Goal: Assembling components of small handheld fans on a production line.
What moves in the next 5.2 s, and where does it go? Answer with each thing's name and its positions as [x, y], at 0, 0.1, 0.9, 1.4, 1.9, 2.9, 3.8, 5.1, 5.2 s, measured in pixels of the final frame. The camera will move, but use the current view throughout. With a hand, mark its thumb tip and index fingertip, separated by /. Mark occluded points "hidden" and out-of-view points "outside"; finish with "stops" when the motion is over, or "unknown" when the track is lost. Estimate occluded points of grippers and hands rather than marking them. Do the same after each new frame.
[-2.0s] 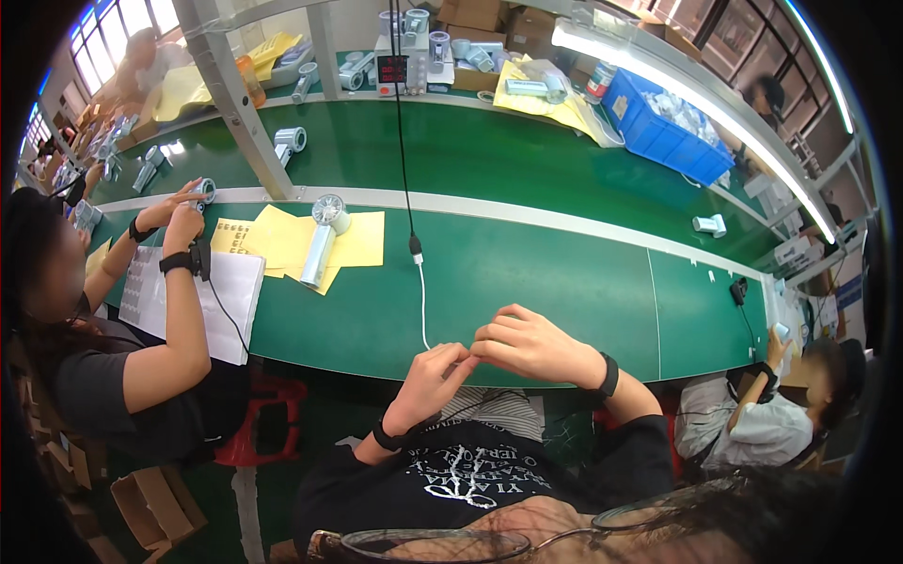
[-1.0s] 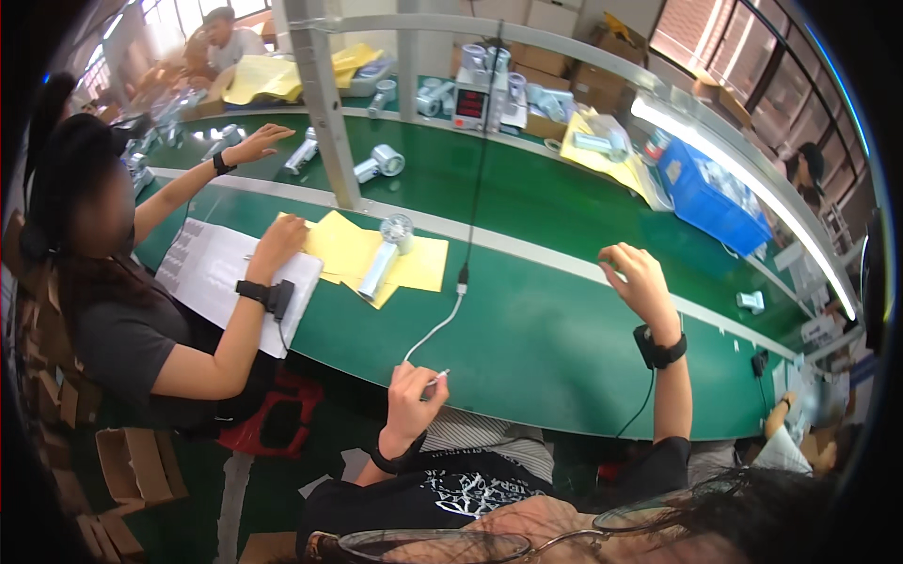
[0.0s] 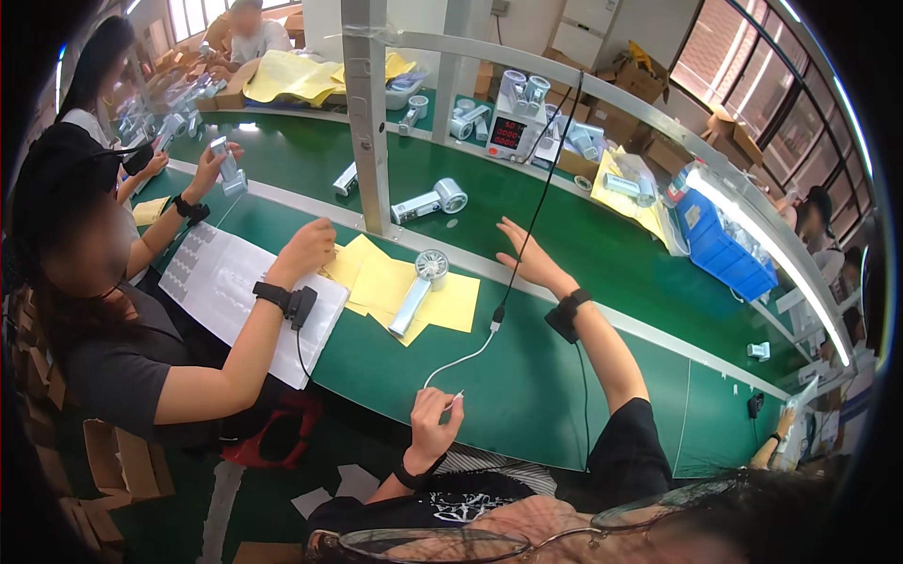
white charging cable: [457, 361] [458, 361] [457, 362] [454, 363] [454, 363] [462, 358] [555, 381] [492, 375] [499, 376]
light blue handheld fan: [430, 203] [430, 203] [430, 203] [491, 219] [582, 239] [764, 375] [648, 423] [648, 415] [656, 416]
left hand: [456, 400]/[453, 403] [457, 400]/[453, 403] [462, 400]/[457, 405] [464, 401]/[459, 407] [455, 404]/[451, 410] [448, 395]/[449, 402] [569, 446]/[569, 442] [538, 428]/[527, 431] [542, 430]/[529, 433]
right hand: [501, 256]/[500, 226] [499, 251]/[501, 220] [497, 248]/[482, 207] [469, 245]/[454, 220] [528, 250]/[525, 232] [789, 407]/[788, 375] [597, 437]/[594, 405] [598, 426]/[623, 388] [603, 425]/[632, 389]

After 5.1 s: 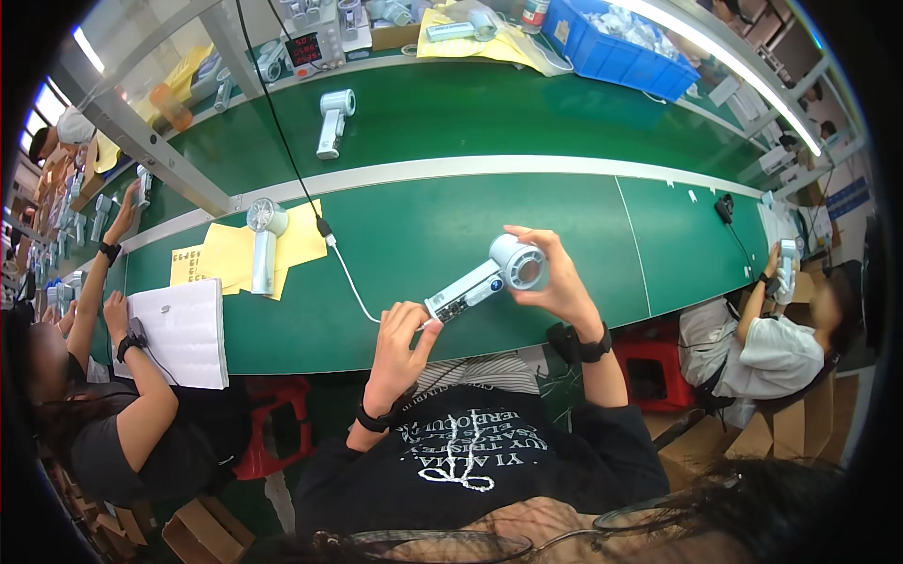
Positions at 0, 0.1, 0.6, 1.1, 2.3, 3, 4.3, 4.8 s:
white charging cable: [354, 288] [357, 286] [390, 279] [381, 282] [368, 272] [366, 284] [369, 282] [379, 282]
light blue handheld fan: [487, 279] [490, 279] [479, 268] [479, 272] [635, 286] [632, 141] [758, 267] [758, 267]
light blue handheld fan: [334, 121] [334, 121] [334, 121] [334, 121] [334, 121] [334, 121] [424, 183] [437, 272]
left hand: [433, 321]/[426, 328] [433, 323]/[425, 330] [439, 325]/[437, 330] [433, 333]/[433, 337] [380, 311]/[389, 315] [400, 327]/[405, 333] [429, 316]/[432, 321] [443, 327]/[439, 327]
right hand: [511, 290]/[517, 237] [512, 288]/[523, 235] [480, 289]/[528, 225] [478, 312]/[545, 224] [657, 248]/[660, 192] [623, 115]/[592, 108] [480, 179]/[453, 183] [476, 256]/[451, 246]

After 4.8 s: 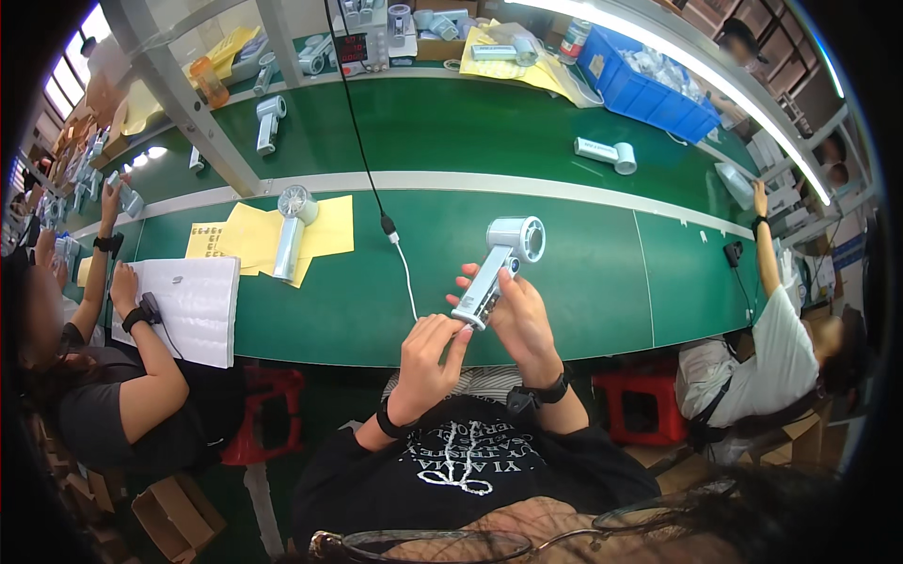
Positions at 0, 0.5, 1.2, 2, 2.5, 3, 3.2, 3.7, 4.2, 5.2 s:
white charging cable: [409, 282] [420, 283] [401, 287] [400, 287] [407, 295] [384, 275] [388, 279] [403, 277] [395, 270] [389, 278]
light blue handheld fan: [498, 268] [519, 275] [515, 273] [503, 301] [515, 340] [687, 341] [658, 339] [511, 325] [512, 137] [536, 131]
light blue handheld fan: [268, 124] [268, 124] [268, 124] [268, 124] [268, 124] [268, 124] [268, 124] [268, 124] [268, 124] [425, 160]
left hand: [467, 332]/[463, 332] [460, 346]/[461, 341] [459, 340]/[455, 340] [452, 354]/[438, 354] [459, 358]/[442, 368] [416, 340]/[411, 353] [427, 334]/[419, 351] [459, 336]/[451, 340] [368, 299]/[394, 313] [356, 313]/[381, 334]
right hand: [506, 268]/[481, 256] [498, 304]/[498, 264] [482, 304]/[502, 263] [505, 334]/[533, 263] [518, 376]/[587, 333] [689, 320]/[705, 269] [615, 279]/[678, 248] [520, 333]/[577, 322] [521, 123]/[549, 97] [453, 212]/[438, 202]

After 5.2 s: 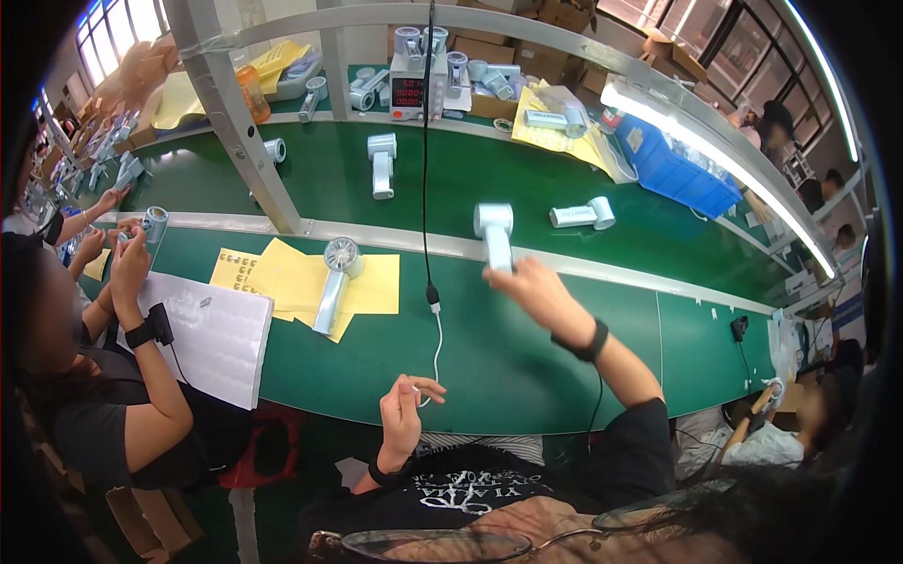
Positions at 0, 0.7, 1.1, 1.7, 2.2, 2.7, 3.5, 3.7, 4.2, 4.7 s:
light blue handheld fan: [495, 240] [480, 344] [512, 352] [527, 359] [538, 356] [538, 360] [539, 385] [544, 398] [562, 419] [710, 376]
left hand: [403, 378]/[423, 399] [445, 391]/[448, 389] [470, 400]/[469, 404] [477, 403]/[476, 403] [485, 404]/[485, 401] [479, 401]/[479, 399] [463, 402]/[468, 408] [463, 403]/[467, 417] [467, 400]/[469, 412] [455, 382]/[458, 397]
right hand: [503, 286]/[491, 275] [506, 334]/[483, 296] [535, 360]/[531, 307] [544, 372]/[567, 318] [525, 379]/[582, 311] [515, 388]/[589, 322] [530, 403]/[599, 352] [536, 414]/[600, 366] [572, 436]/[638, 395] [759, 394]/[751, 312]

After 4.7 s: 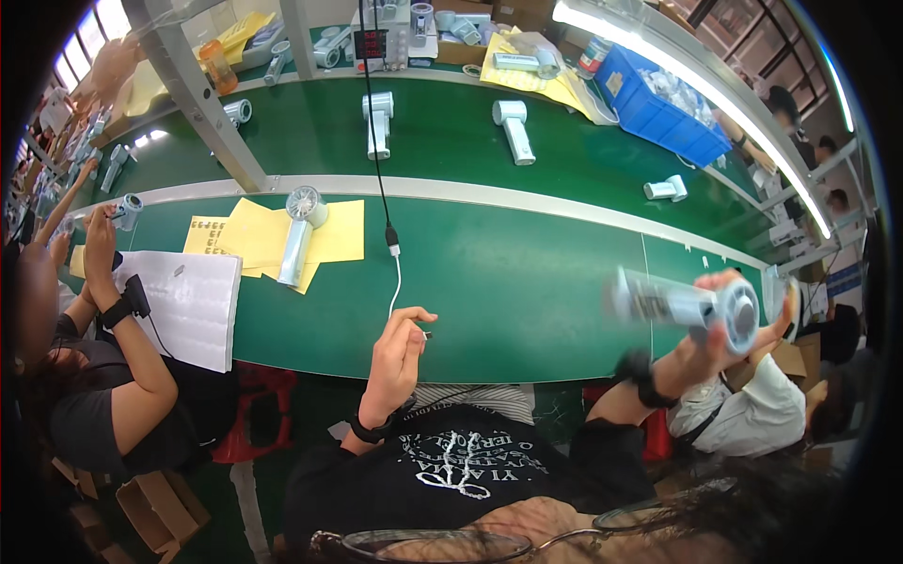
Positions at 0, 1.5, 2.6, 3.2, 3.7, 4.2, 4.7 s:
white charging cable: [397, 288] [388, 295] [394, 300] [408, 305] [428, 296] [416, 305] [417, 306]
light blue handheld fan: [689, 307] [673, 191] stops
light blue handheld fan: [378, 124] [378, 124] [532, 230] [595, 263] [567, 287] [573, 278] [559, 280]
left hand: [414, 328]/[421, 345] [412, 336]/[427, 342] [429, 343]/[440, 345] [474, 345]/[477, 344] [505, 338]/[502, 337] [494, 338]/[491, 332] [492, 332]/[492, 329]
right hand: [751, 334]/[735, 240] [475, 227]/[472, 192] [535, 270]/[526, 251] [554, 280]/[548, 253] [521, 282]/[512, 280] [509, 281]/[518, 273] [508, 282]/[506, 275]

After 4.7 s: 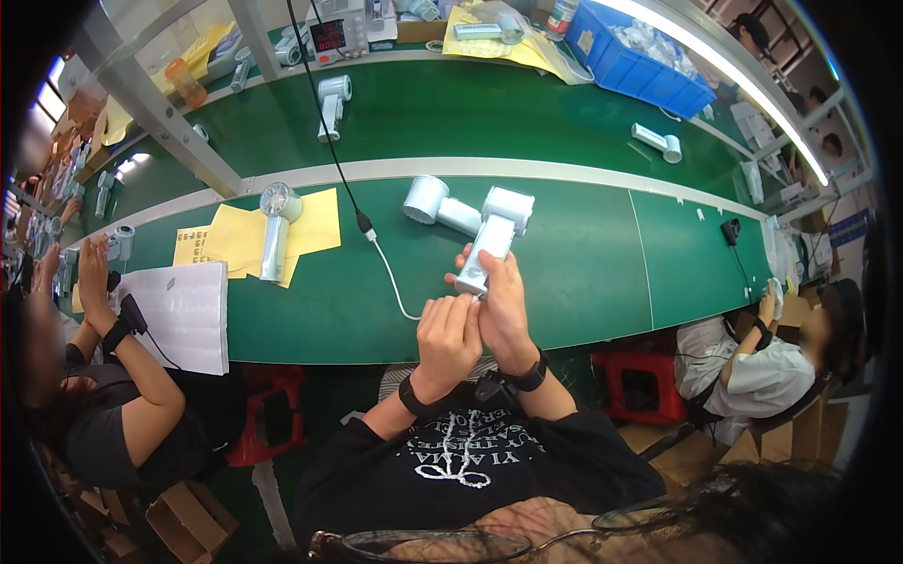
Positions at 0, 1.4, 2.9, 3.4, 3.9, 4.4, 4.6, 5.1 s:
white charging cable: [392, 282] [397, 268] [391, 271] [385, 265] [385, 267] [386, 267] [386, 269] [382, 273]
light blue handheld fan: [494, 240] [511, 275] [712, 345] [637, 214] [541, 112] [546, 105] stops
light blue handheld fan: [332, 106] [332, 106] [332, 106] [332, 106] [332, 106] [474, 102] [475, 173] [481, 196]
left hand: [472, 303]/[471, 299] [437, 318]/[435, 336] [377, 316]/[389, 340] [385, 309]/[394, 335] [391, 308]/[398, 331] [396, 310]/[399, 333] [403, 312]/[406, 334] [401, 318]/[405, 339]
right hand: [484, 250]/[484, 243] [470, 305]/[487, 255] [716, 341]/[737, 273] [682, 219]/[684, 138] [549, 108]/[578, 98] [491, 140]/[472, 119] [499, 208]/[478, 189] [386, 89]/[379, 71]

